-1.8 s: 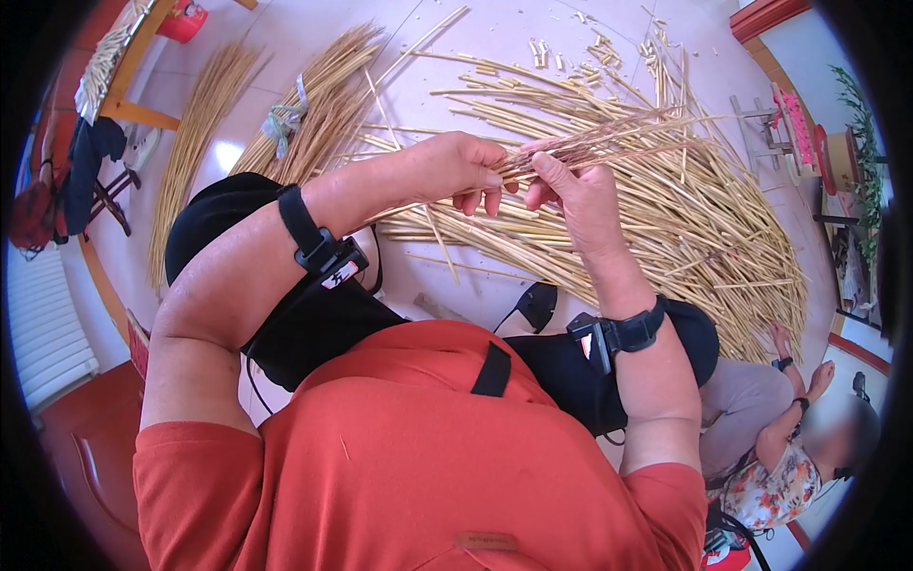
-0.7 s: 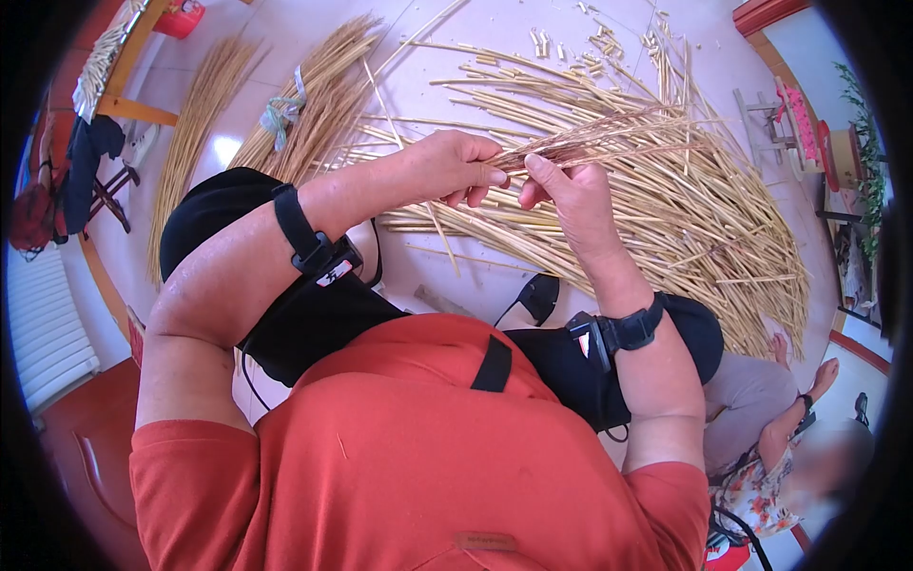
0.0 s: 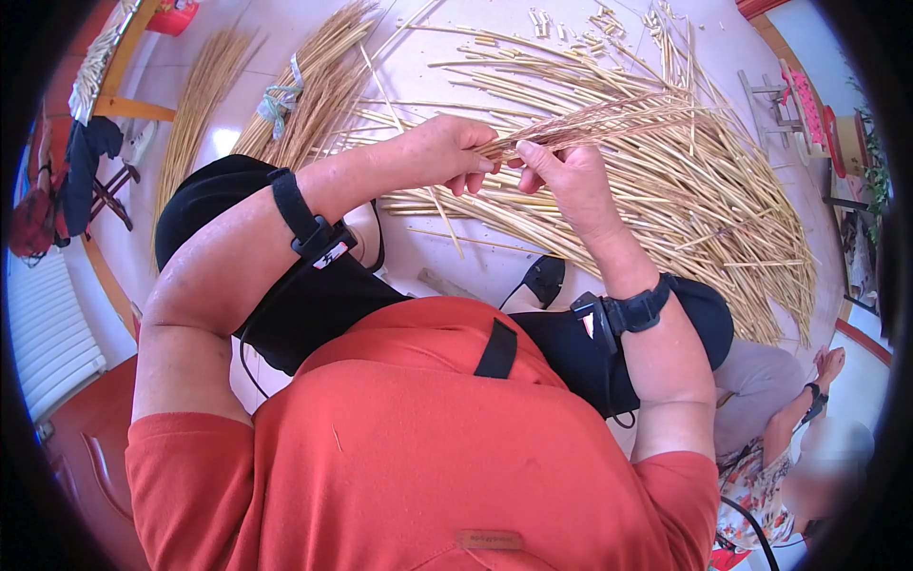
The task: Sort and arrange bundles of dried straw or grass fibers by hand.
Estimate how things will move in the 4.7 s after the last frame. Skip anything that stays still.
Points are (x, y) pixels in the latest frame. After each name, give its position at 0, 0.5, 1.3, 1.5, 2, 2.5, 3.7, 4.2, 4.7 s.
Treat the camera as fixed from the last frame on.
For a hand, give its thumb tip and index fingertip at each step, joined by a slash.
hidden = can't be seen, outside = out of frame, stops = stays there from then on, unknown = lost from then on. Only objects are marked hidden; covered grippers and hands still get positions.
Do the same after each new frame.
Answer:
small bunch of straw stalks with seed heads: (531, 137) (512, 150) (519, 142) (519, 140) (515, 150) (511, 155) (513, 155) (514, 160) (509, 163)
left hand: (490, 161)/(490, 168) (474, 175)/(473, 179) (486, 166)/(488, 169) (487, 164)/(489, 169) (485, 172)/(484, 175) (480, 177)/(480, 179) (478, 179)/(476, 179) (477, 184)/(472, 186) (471, 185)/(468, 184)
right hand: (520, 141)/(517, 149) (499, 158)/(500, 168) (512, 148)/(508, 158) (512, 147)/(510, 157) (510, 157)/(509, 173) (506, 162)/(507, 180) (500, 164)/(500, 178) (500, 170)/(500, 183) (496, 178)/(495, 185)

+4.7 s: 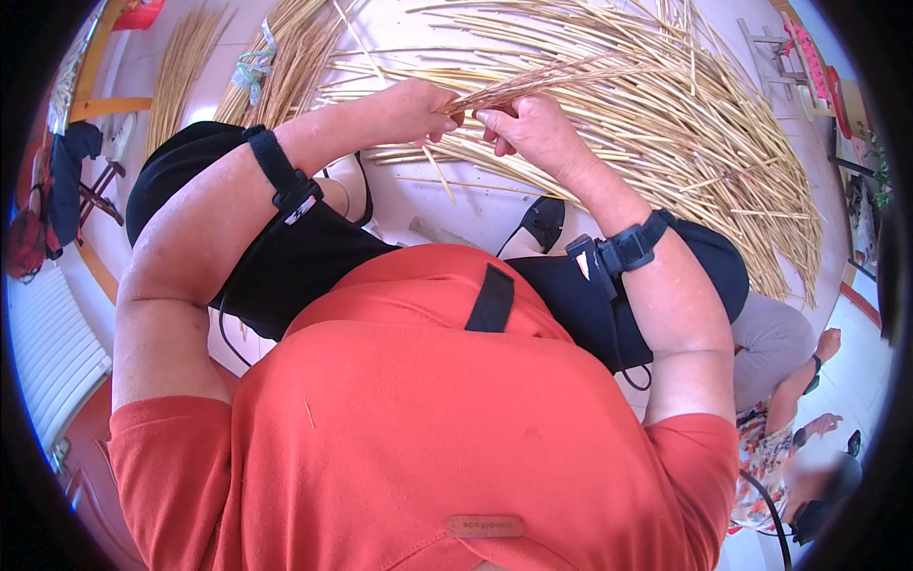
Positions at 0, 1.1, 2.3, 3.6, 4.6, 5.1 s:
small bunch of straw stalks with seed heads: (494, 94) (487, 103) (484, 108) (474, 109) stops
left hand: (453, 120)/(450, 120) (444, 129)/(446, 125) (444, 131)/(446, 124) (431, 133)/(429, 121) (431, 135)/(430, 122) unknown
right hand: (479, 109)/(479, 118) (488, 130)/(483, 128) (493, 144)/(486, 139) (493, 160)/(488, 155) (497, 163)/(498, 159) (499, 165)/(500, 159)

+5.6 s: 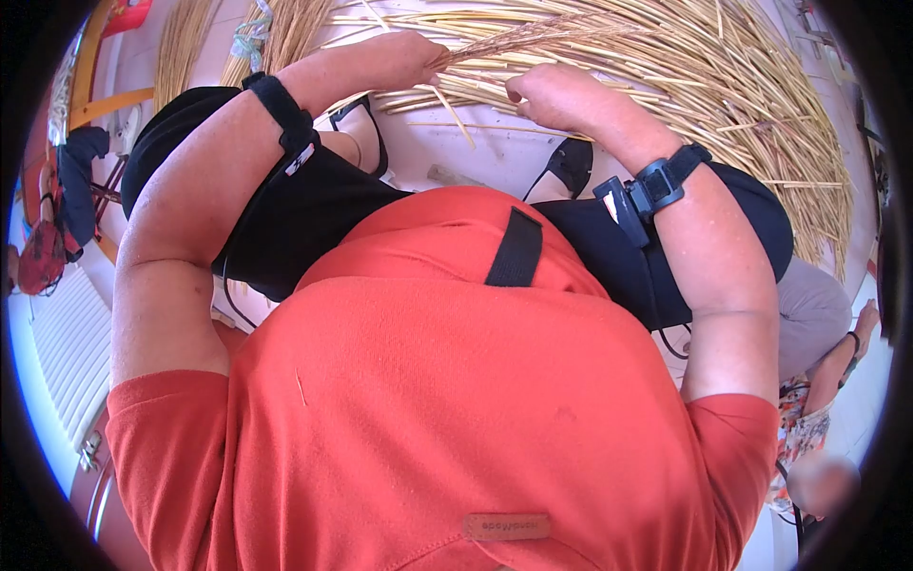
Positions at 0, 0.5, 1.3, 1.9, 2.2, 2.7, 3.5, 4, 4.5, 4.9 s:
small bunch of straw stalks with seed heads: (479, 50) (478, 51) (472, 51) (474, 51) (476, 51) (478, 54) (503, 20) outside outside outside
left hand: (435, 77)/(437, 62) (436, 81)/(436, 64) (430, 78)/(430, 62) (423, 75)/(430, 61) (428, 81)/(430, 63) (433, 73)/(435, 68) (470, 25)/(458, 41) outside/(432, 14) (449, 21)/(452, 35) (449, 18)/(459, 29)
right hand: (526, 100)/(521, 96) (531, 99)/(524, 96) (538, 101)/(531, 97) (536, 97)/(529, 91) (541, 98)/(536, 93) (538, 97)/(533, 91) outside outside outside outside

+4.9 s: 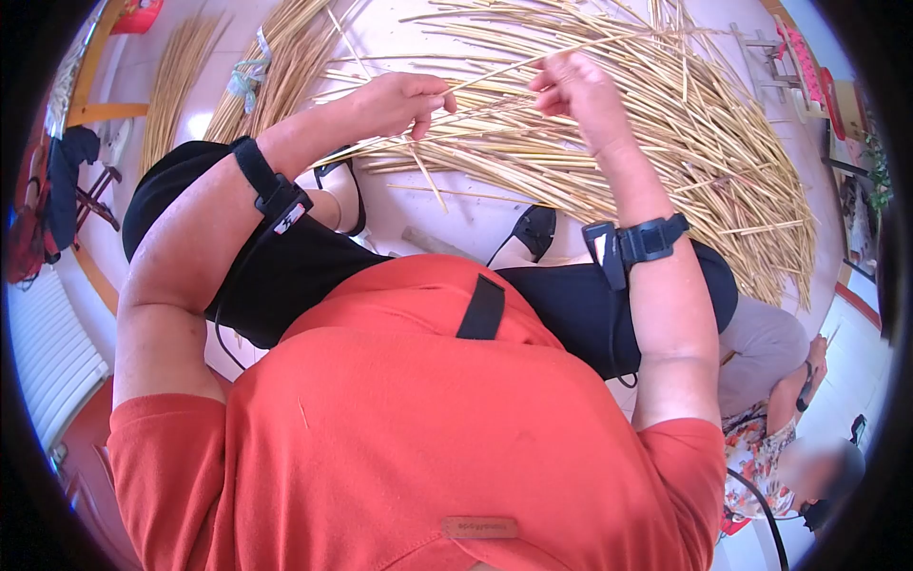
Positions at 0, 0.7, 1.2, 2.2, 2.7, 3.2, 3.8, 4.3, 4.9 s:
small bunch of straw stalks with seed heads: (488, 77) (468, 85) (478, 121) (472, 108) (459, 117) hidden hidden hidden hidden
left hand: (438, 98)/(445, 108) (458, 103)/(472, 113) (454, 136)/(468, 137) (446, 114)/(456, 118) (423, 137)/(425, 126) (423, 146)/(428, 136) (423, 148)/(430, 138) (428, 152)/(430, 144) (428, 157)/(429, 148)
right hand: (573, 44)/(562, 53) (469, 133)/(462, 128) (474, 180)/(472, 173) (487, 167)/(486, 161) (488, 177)/(490, 170) stops

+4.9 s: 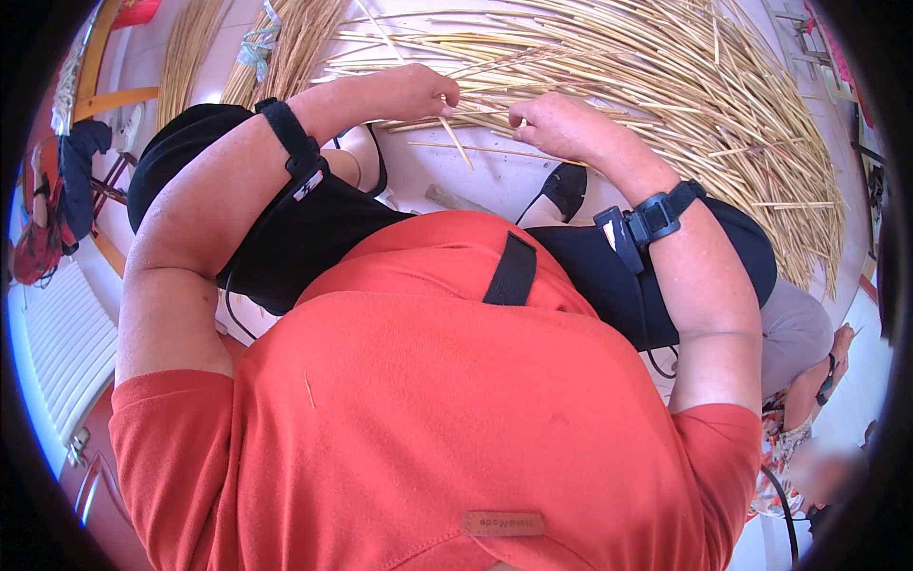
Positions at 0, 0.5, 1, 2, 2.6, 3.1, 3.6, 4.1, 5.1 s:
small bunch of straw stalks with seed heads: hidden hidden hidden hidden hidden hidden hidden (468, 69) (441, 105)
left hand: (450, 111)/(451, 101) (447, 113)/(450, 104) (446, 113)/(447, 106) (435, 105)/(444, 100) (440, 110)/(442, 101) (441, 109)/(445, 101) (693, 293)/(697, 259) outside/(721, 554) (459, 114)/(456, 99)
right hand: (519, 127)/(520, 120) (522, 129)/(522, 119) (525, 130)/(526, 120) (532, 128)/(534, 118) (525, 129)/(527, 120) (531, 130)/(533, 121) (519, 122)/(511, 109) (535, 130)/(542, 129) (532, 139)/(535, 126)

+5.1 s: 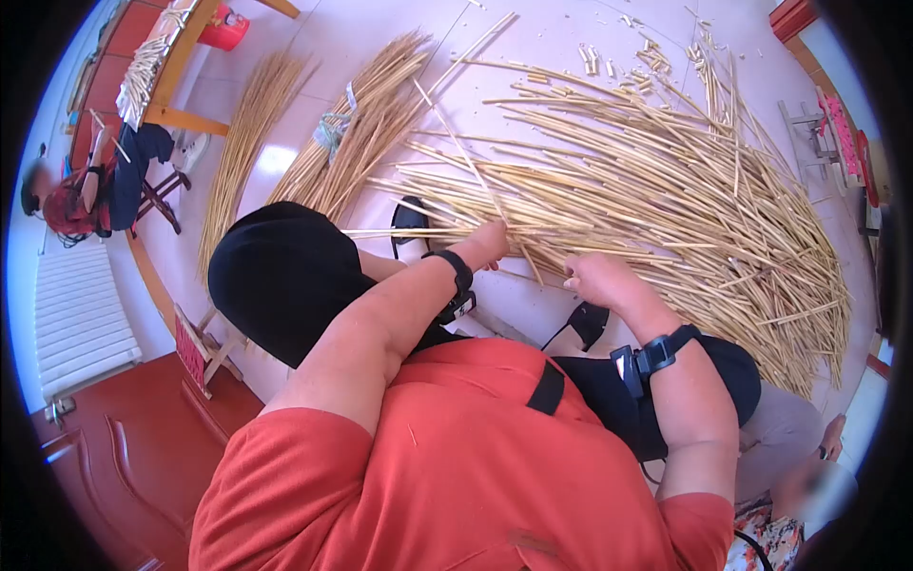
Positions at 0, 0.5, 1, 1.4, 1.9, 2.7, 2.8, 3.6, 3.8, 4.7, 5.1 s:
small bunch of straw stalks with seed heads: (492, 233) (465, 216) (482, 230) (501, 217) (495, 201) (631, 144) (598, 112) (619, 78) (574, 76) (574, 84) (566, 89)
left hand: (508, 245)/(506, 229) (459, 217)/(458, 212) (485, 238)/(480, 233) (499, 226)/(509, 206) (490, 201)/(494, 199) (618, 160)/(616, 122) (577, 128)/(574, 97) (576, 118)/(577, 151) (540, 108)/(545, 147) (561, 108)/(571, 102) (556, 104)/(550, 104)
right hand: (569, 282)/(573, 270) (571, 279)/(574, 269) (572, 281)/(575, 270) (573, 295)/(574, 281) (579, 307)/(580, 292) (564, 256)/(559, 227) (582, 218)/(570, 166) (604, 65)/(588, 57) (556, 70)/(556, 53) (603, 67)/(603, 67) (605, 70)/(600, 79)

